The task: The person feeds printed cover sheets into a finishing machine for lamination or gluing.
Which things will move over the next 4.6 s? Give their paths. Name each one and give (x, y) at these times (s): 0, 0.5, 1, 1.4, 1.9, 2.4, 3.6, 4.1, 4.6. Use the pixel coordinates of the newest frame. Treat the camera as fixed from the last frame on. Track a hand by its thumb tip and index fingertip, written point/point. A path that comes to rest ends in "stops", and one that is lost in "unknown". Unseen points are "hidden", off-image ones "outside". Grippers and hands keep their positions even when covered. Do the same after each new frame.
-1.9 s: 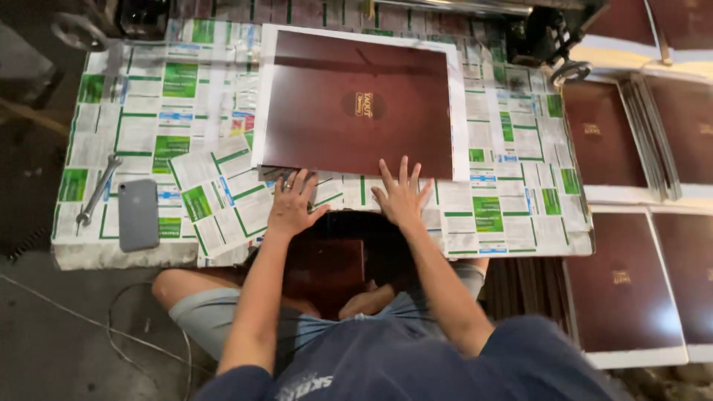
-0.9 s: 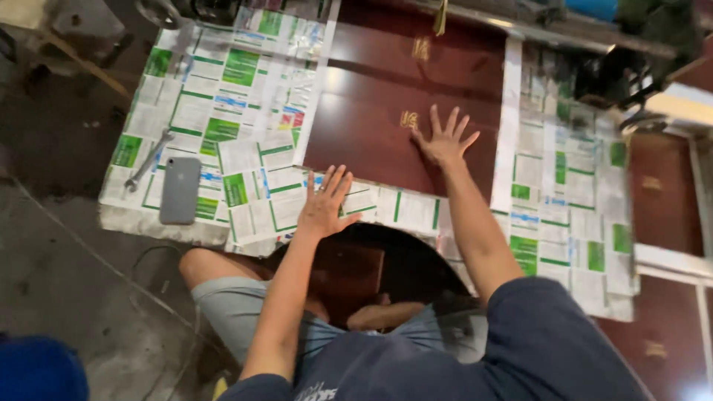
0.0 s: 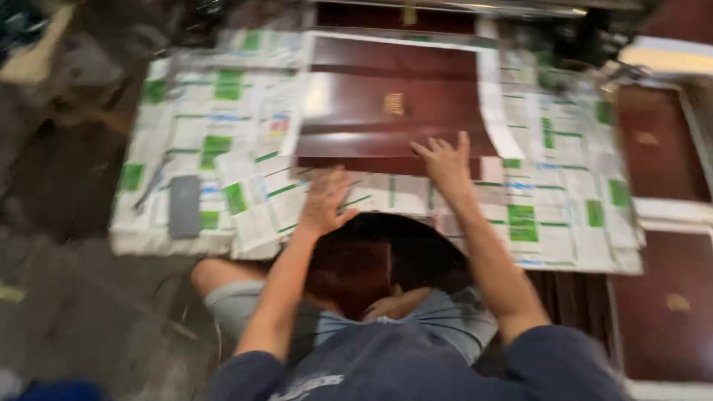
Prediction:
maroon printed cover sheet: (393, 104) (401, 108) (400, 55) (404, 29) (404, 29) hidden hidden hidden hidden
maroon printed cover sheet: hidden hidden (392, 147) (399, 113) (395, 106) (391, 98) (402, 51) (403, 25) (403, 25)
maroon printed cover sheet: hidden hidden hidden hidden hidden hidden (395, 141) (402, 105) (396, 95)
right hand: (422, 158)/(413, 144) (409, 192)/(424, 165) (412, 139)/(428, 112) (410, 125)/(430, 98) (415, 177)/(410, 151) (404, 175)/(407, 149) (411, 138)/(425, 112) (400, 184)/(413, 150) (419, 147)/(419, 130)

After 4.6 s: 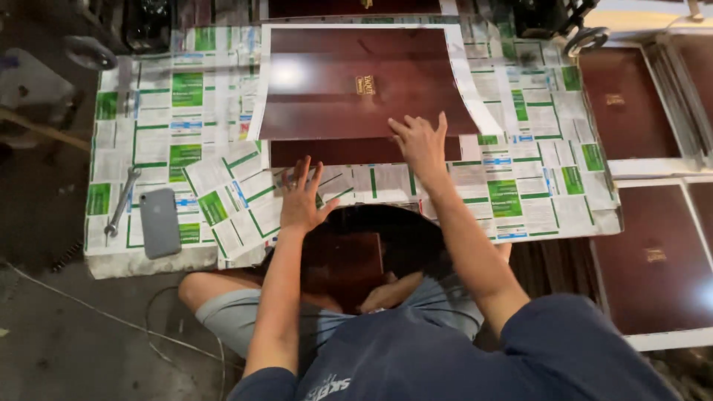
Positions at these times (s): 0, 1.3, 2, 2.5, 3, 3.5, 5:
maroon printed cover sheet: (364, 86) (362, 13) (362, 13) hidden hidden hidden hidden
maroon printed cover sheet: (356, 151) (367, 104) (368, 95) (372, 100) (367, 82) (363, 65) hidden
maroon printed cover sheet: hidden hidden (362, 156) (362, 156) (362, 156) (362, 156) (388, 114)
right hand: (392, 137)/(390, 119) (371, 152)/(385, 114) (403, 145)/(392, 132) (395, 154)/(396, 148) (376, 169)/(387, 138) (377, 152)/(389, 121) (391, 184)/(387, 148)

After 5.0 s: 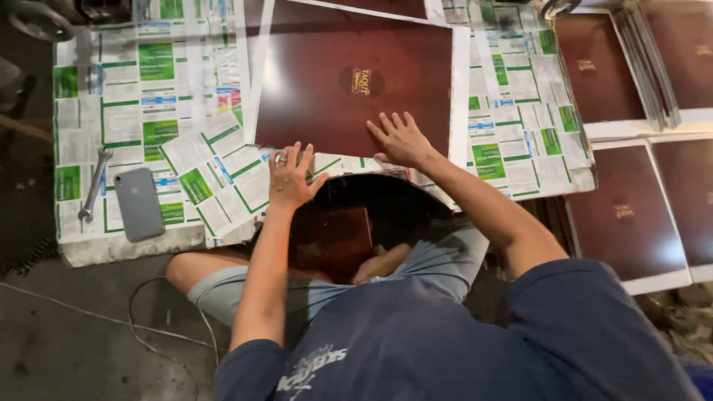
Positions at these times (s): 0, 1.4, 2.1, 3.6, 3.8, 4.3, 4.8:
maroon printed cover sheet: (361, 81) (326, 18) outside stops
maroon printed cover sheet: hidden (342, 123) (336, 67) outside outside outside outside
maroon printed cover sheet: hidden hidden hidden (342, 120) (341, 107) (329, 64) (345, 70)
left hand: (323, 173)/(307, 144) (311, 164)/(297, 140) (298, 154)/(287, 131) (321, 171)/(310, 142) (319, 168)/(310, 142) (303, 149)/(300, 122) (294, 129)/(299, 116)
right hand: (373, 157)/(366, 119) (352, 124)/(361, 94) (349, 152)/(359, 111) (346, 112)/(357, 78) (344, 101)/(355, 68) (350, 152)/(356, 113) (386, 120)/(367, 96)

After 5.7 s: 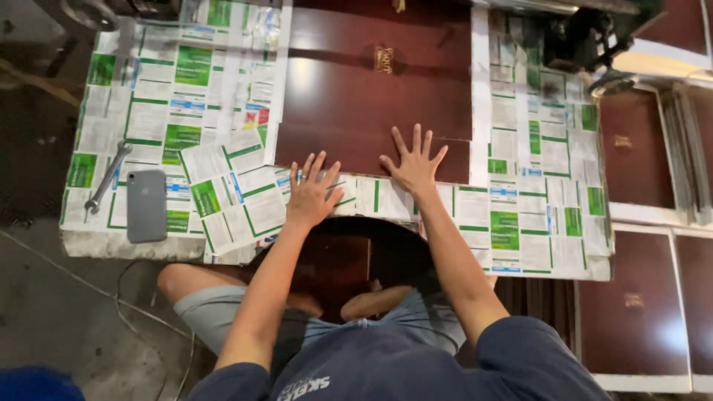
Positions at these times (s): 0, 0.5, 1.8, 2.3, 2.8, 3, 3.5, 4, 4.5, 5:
maroon printed cover sheet: (382, 59) outside outside outside outside outside outside outside outside hidden
maroon printed cover sheet: (370, 154) (372, 122) (382, 73) (377, 57) (383, 3) stops
maroon printed cover sheet: hidden hidden hidden (365, 163) (372, 93) (370, 97) (373, 103) (374, 100) (383, 52) (394, 26)
maroon printed cover sheet: hidden hidden hidden hidden hidden hidden (350, 181) (350, 181) (350, 181) (381, 117)
right hand: (380, 157)/(395, 126) (379, 125)/(395, 96) (381, 163)/(391, 133) (379, 154)/(393, 125) (371, 150)/(386, 112) (369, 166)/(381, 127) (393, 157)/(389, 142) (375, 184)/(382, 155) (369, 140)/(385, 111) (363, 147)/(384, 114)

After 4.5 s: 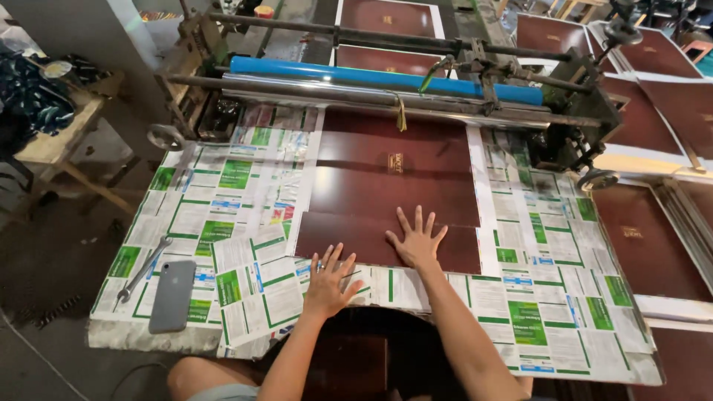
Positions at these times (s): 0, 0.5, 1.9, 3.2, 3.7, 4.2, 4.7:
maroon printed cover sheet: (396, 163) (403, 143) (403, 143) hidden hidden hidden hidden
maroon printed cover sheet: (381, 242) (400, 212) (390, 171) (397, 139) (397, 139) hidden hidden
maroon printed cover sheet: hidden hidden (384, 249) (398, 226) (389, 201) (384, 158) (396, 124)
maroon printed cover sheet: hidden hidden hidden (387, 248) (387, 248) (387, 248) (392, 198)
left hand: (361, 283)/(353, 254) (349, 271)/(345, 251) (352, 280)/(344, 251) (336, 265)/(337, 252) (355, 285)/(351, 257) stops
right hand: (387, 235)/(400, 209) (382, 241)/(399, 211) (394, 241)/(407, 216) (420, 253)/(414, 237) (400, 261)/(414, 233) (392, 237)/(409, 211) (390, 230)/(407, 201)

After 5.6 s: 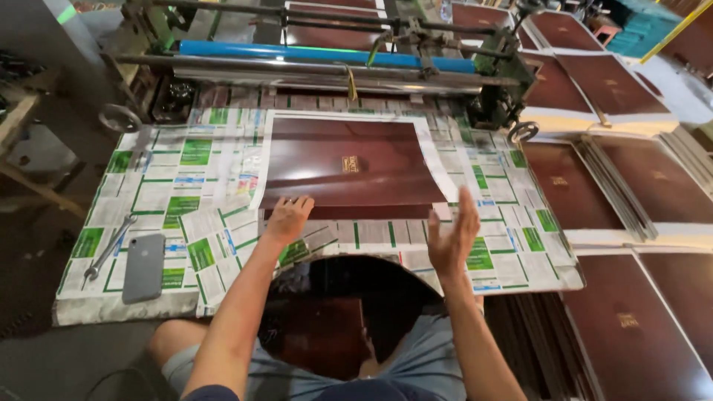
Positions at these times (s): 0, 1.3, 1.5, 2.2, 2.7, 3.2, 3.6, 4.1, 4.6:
maroon printed cover sheet: (350, 165) (347, 129) (345, 113) (349, 99) hidden hidden hidden hidden hidden
maroon printed cover sheet: (356, 213) (356, 213) (352, 191) (353, 164) (352, 135) (348, 118) (342, 96) (340, 83) (340, 83)
maroon printed cover sheet: hidden hidden hidden hidden (351, 207) (351, 207) (353, 181) (353, 165) (355, 143)
left hand: (305, 210)/(308, 205) (321, 232)/(313, 208) (320, 231)/(313, 207) (313, 232)/(308, 212) (319, 232)/(311, 208) stops
right hand: (424, 214)/(457, 189) (360, 202)/(369, 177) (358, 186)/(368, 163) (367, 213)/(363, 197) (359, 216)/(360, 192) (353, 200)/(361, 177) (346, 183)/(357, 159) (358, 226)/(358, 196) (368, 193)/(361, 177)

